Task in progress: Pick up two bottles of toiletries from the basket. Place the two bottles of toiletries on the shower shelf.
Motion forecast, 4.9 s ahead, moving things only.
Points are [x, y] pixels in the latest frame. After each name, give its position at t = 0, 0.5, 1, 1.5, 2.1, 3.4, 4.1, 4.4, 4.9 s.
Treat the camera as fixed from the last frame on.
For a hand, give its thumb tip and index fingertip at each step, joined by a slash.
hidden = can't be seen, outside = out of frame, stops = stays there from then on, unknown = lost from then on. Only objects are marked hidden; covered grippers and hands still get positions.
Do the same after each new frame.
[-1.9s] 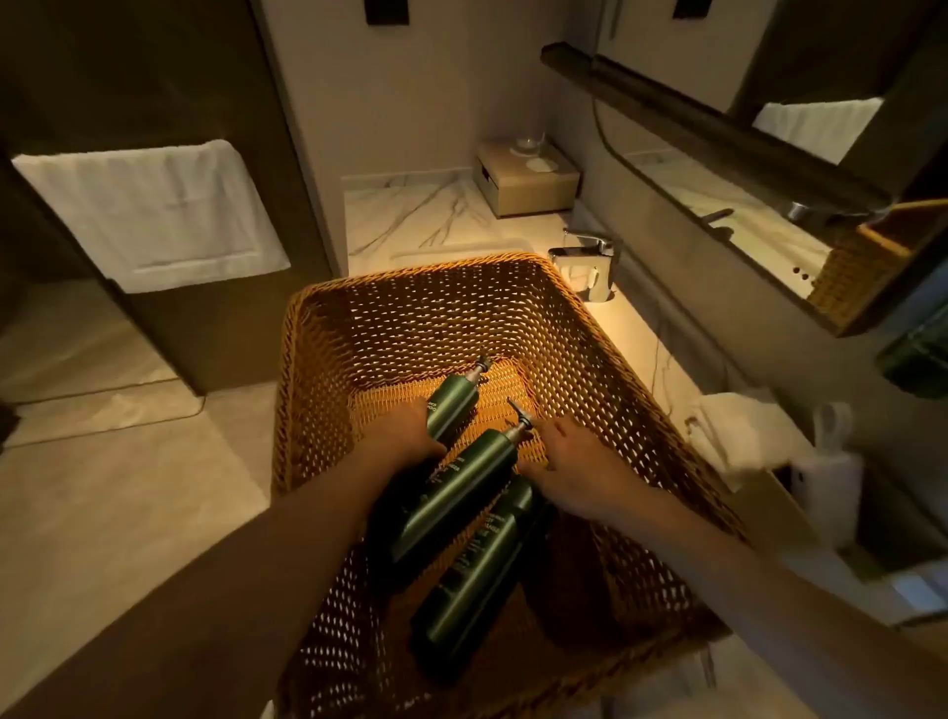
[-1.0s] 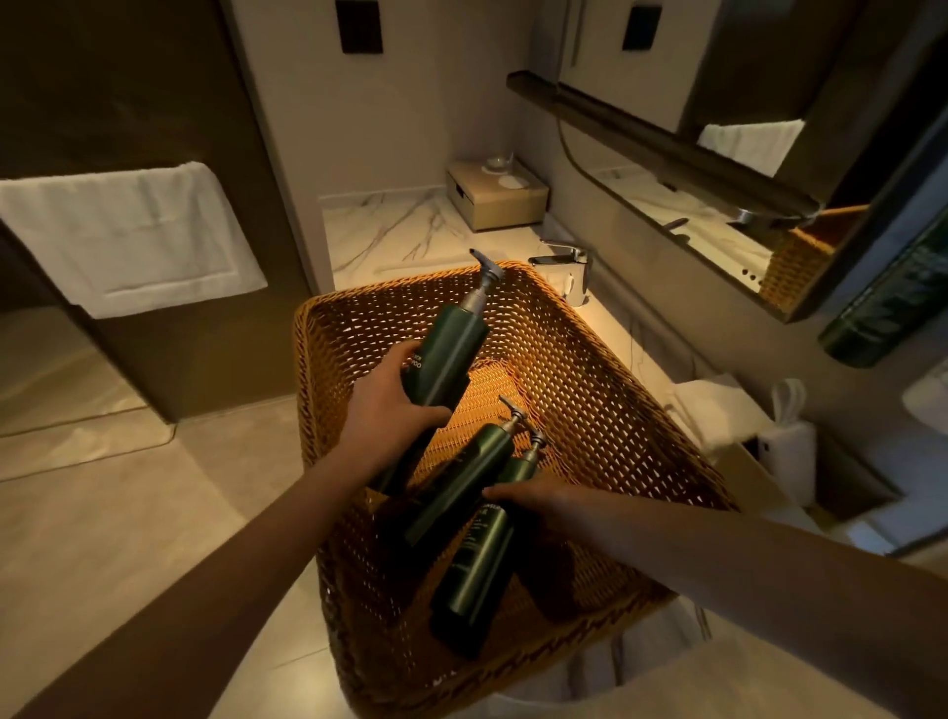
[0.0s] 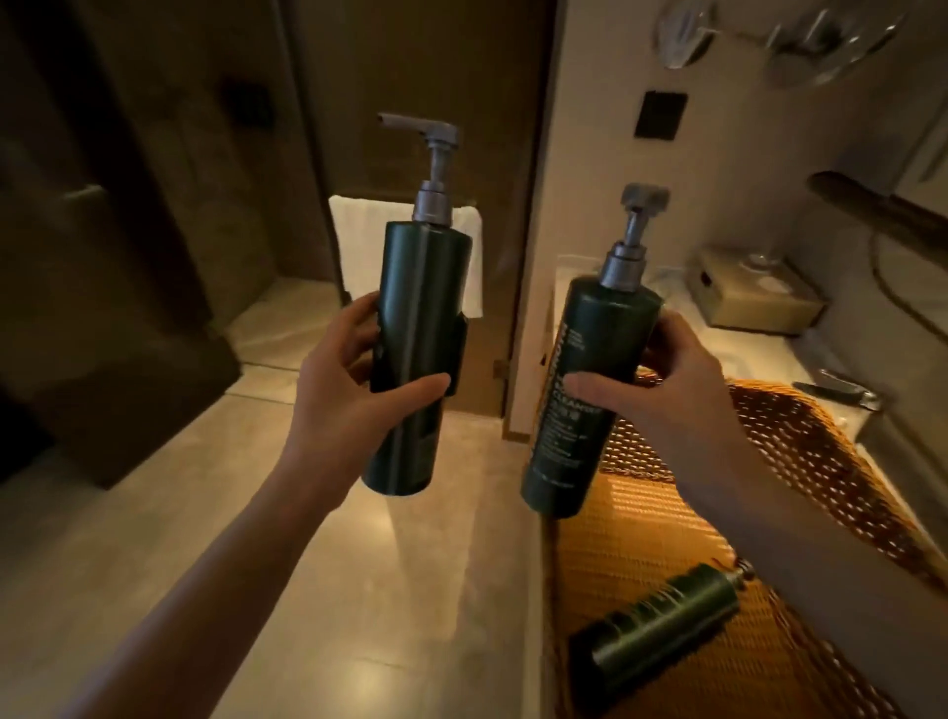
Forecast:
dark green pump bottle: [416, 338] [51, 381] [74, 292] [110, 243] [133, 173] [172, 80] [94, 21] [62, 17] [47, 24]
dark green pump bottle: [592, 379] [176, 342] [209, 275] [203, 233] [187, 179] [199, 84] [129, 32] [91, 17] [69, 16]
left hand: [448, 385]/[396, 286] [95, 407]/[46, 348] [108, 310]/[58, 276] [132, 261]/[93, 234] [151, 188]/[125, 167] [184, 91]/[159, 73] [107, 33]/[74, 10] [73, 27]/[41, 3] [55, 35]/[27, 12]
right hand: [566, 378]/[612, 316] [169, 339]/[214, 297] [205, 276]/[224, 253] [195, 236]/[211, 223] [184, 184]/[199, 172] [195, 84]/[202, 78] [125, 30]/[116, 17] [85, 13]/outside [62, 12]/outside

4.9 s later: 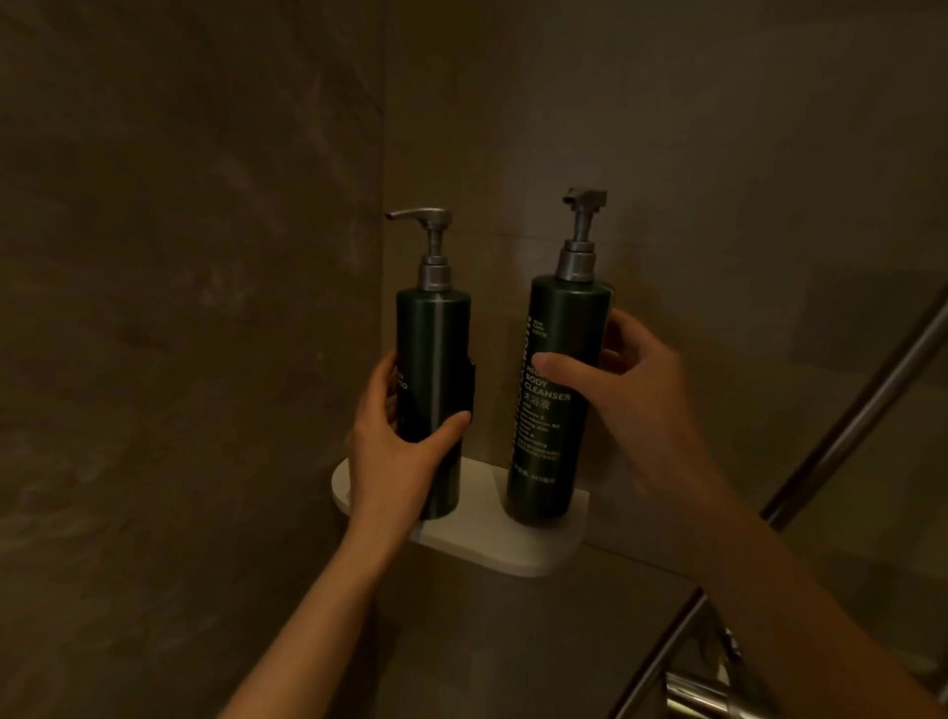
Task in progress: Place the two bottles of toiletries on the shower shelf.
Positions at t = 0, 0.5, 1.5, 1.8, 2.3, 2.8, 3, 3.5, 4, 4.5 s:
dark green pump bottle: [432, 385] [448, 389] [406, 376] [411, 384] hidden hidden hidden hidden hidden hidden
dark green pump bottle: [558, 381] [561, 396] [508, 382] [513, 385] [513, 385] hidden hidden hidden hidden hidden
left hand: [466, 417]/[406, 341] [477, 440]/[414, 355] [426, 461]/[372, 393] [418, 712]/[379, 639] outside unknown
right hand: [537, 364]/[570, 305] [530, 428]/[575, 355] [509, 447]/[539, 393] [514, 684]/[512, 630] outside unknown

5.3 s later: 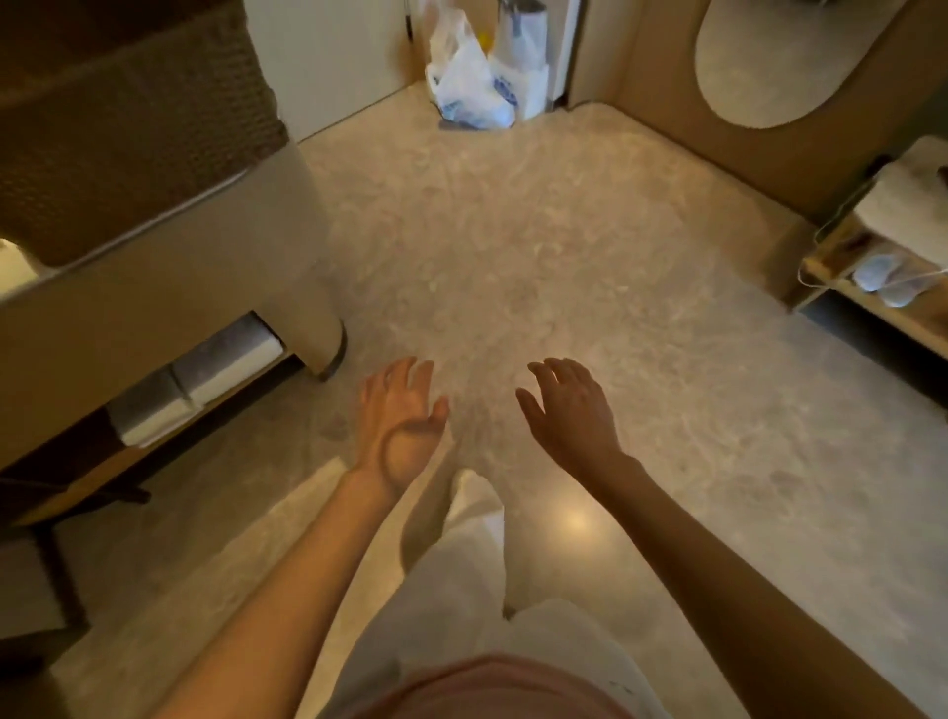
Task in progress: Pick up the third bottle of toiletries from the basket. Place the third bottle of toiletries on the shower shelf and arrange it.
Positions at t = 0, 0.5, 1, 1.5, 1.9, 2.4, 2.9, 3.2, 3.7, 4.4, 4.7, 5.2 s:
dark green pump bottle: hidden hidden [126, 59] [126, 59] [126, 59] [135, 84] [141, 113] [55, 29] outside outside outside outside
left hand: [441, 399]/[426, 363] [406, 165]/[387, 146] outside outside outside [47, 11]/outside [40, 8]/outside outside outside [347, 40]/[324, 87] [394, 156]/[364, 192] outside
right hand: [522, 390]/[534, 364] [478, 148]/[483, 137] outside outside outside [88, 82]/[60, 84] [106, 115]/[105, 135] [40, 51]/outside outside outside outside unknown

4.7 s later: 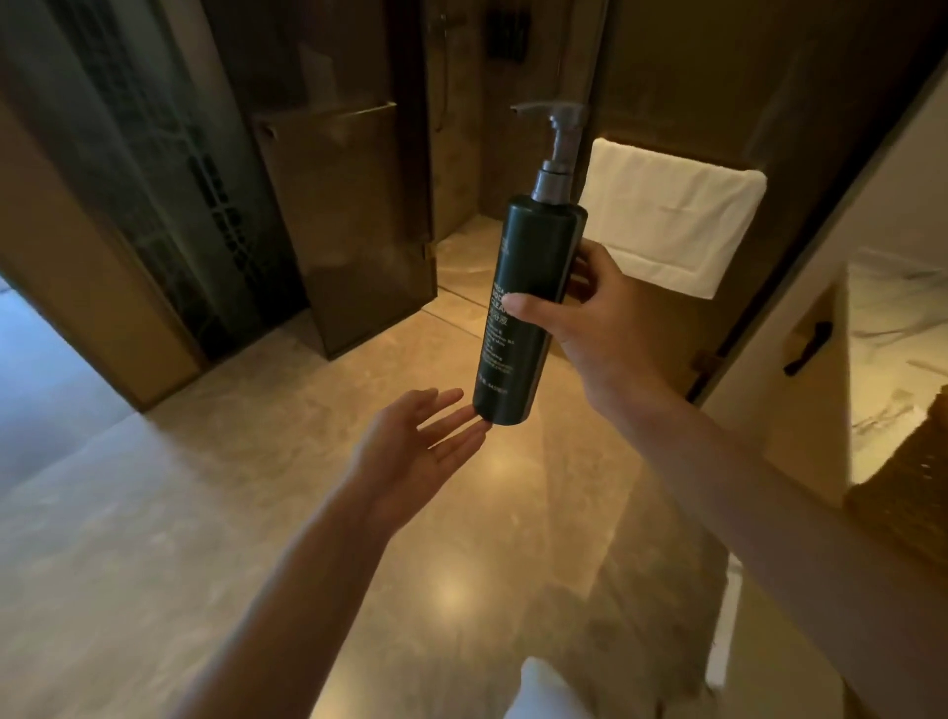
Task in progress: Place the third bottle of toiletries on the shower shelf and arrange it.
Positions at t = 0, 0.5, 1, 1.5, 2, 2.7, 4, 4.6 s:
dark green pump bottle: [529, 293] [479, 144] [436, 82] [464, 55] [487, 41] [511, 41] outside outside
left hand: [442, 401]/[467, 397] [431, 220]/[444, 229] [406, 142]/[418, 150] [438, 107]/[448, 113] [463, 80]/[470, 86] [490, 72]/[496, 77] outside outside
right hand: [504, 294]/[539, 245] [464, 145]/[487, 112] [426, 83]/[443, 62] [456, 57]/[473, 44] [480, 43]/[494, 32] [505, 42]/[518, 34] outside outside

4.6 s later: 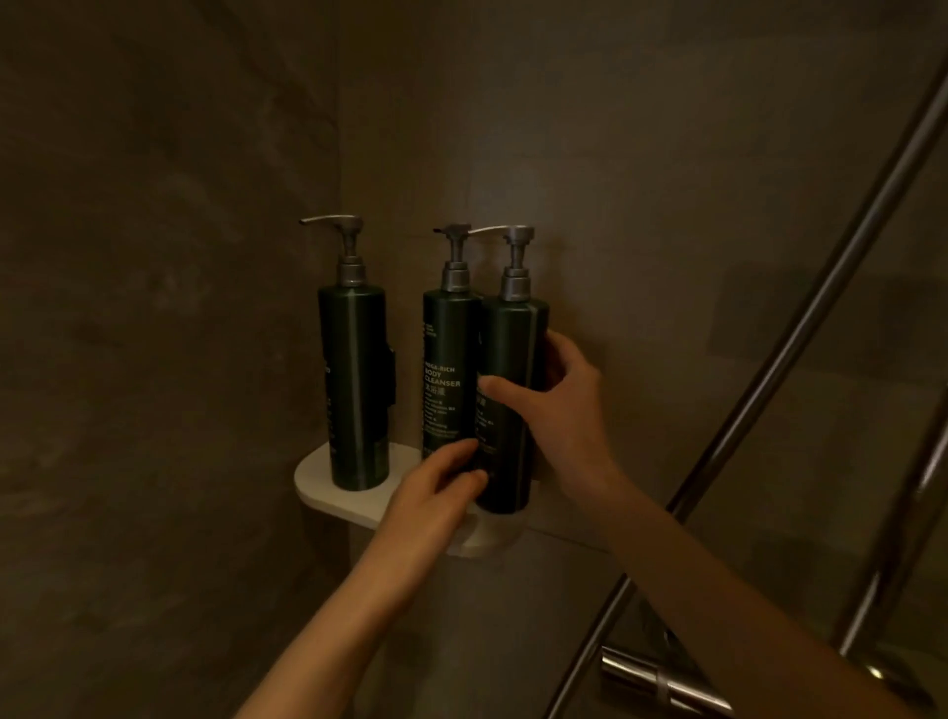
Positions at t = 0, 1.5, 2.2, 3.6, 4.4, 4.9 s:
dark green pump bottle: [452, 366] [415, 363] [412, 371] stops
left hand: [481, 468]/[481, 426] [379, 424]/[330, 359] [375, 417]/[338, 364] [366, 396]/[332, 348] [348, 402]/[319, 352] [420, 416]/[379, 351]
right hand: [482, 381]/[524, 327] [382, 429]/[413, 346] [378, 399]/[449, 340] [379, 405]/[442, 357] [365, 417]/[422, 352] [458, 405]/[553, 344]

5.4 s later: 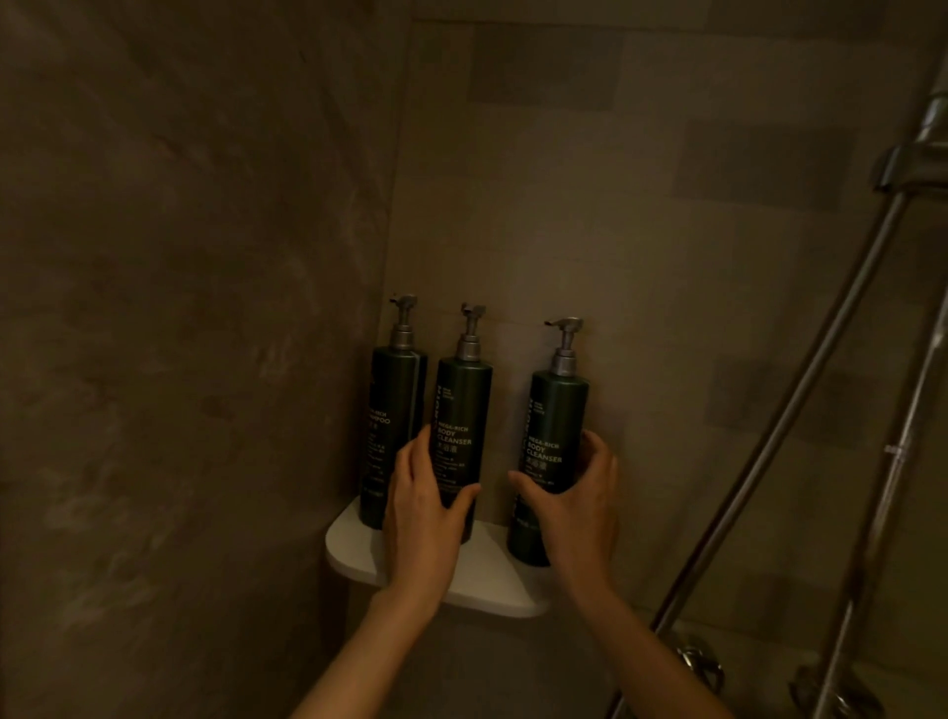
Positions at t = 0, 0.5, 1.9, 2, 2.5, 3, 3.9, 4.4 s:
dark green pump bottle: [550, 454] [541, 455] [527, 451] stops
left hand: [476, 482]/[429, 420] [476, 485]/[433, 422] [478, 484]/[434, 423] [478, 484]/[434, 423] [479, 491]/[426, 426] [445, 579]/[420, 529] outside outside
right hand: [510, 472]/[579, 426] [506, 477]/[561, 433] [498, 476]/[543, 430] [498, 477]/[543, 430] [494, 476]/[543, 431] [569, 574]/[582, 535] outside/[629, 692] outside/[623, 653]

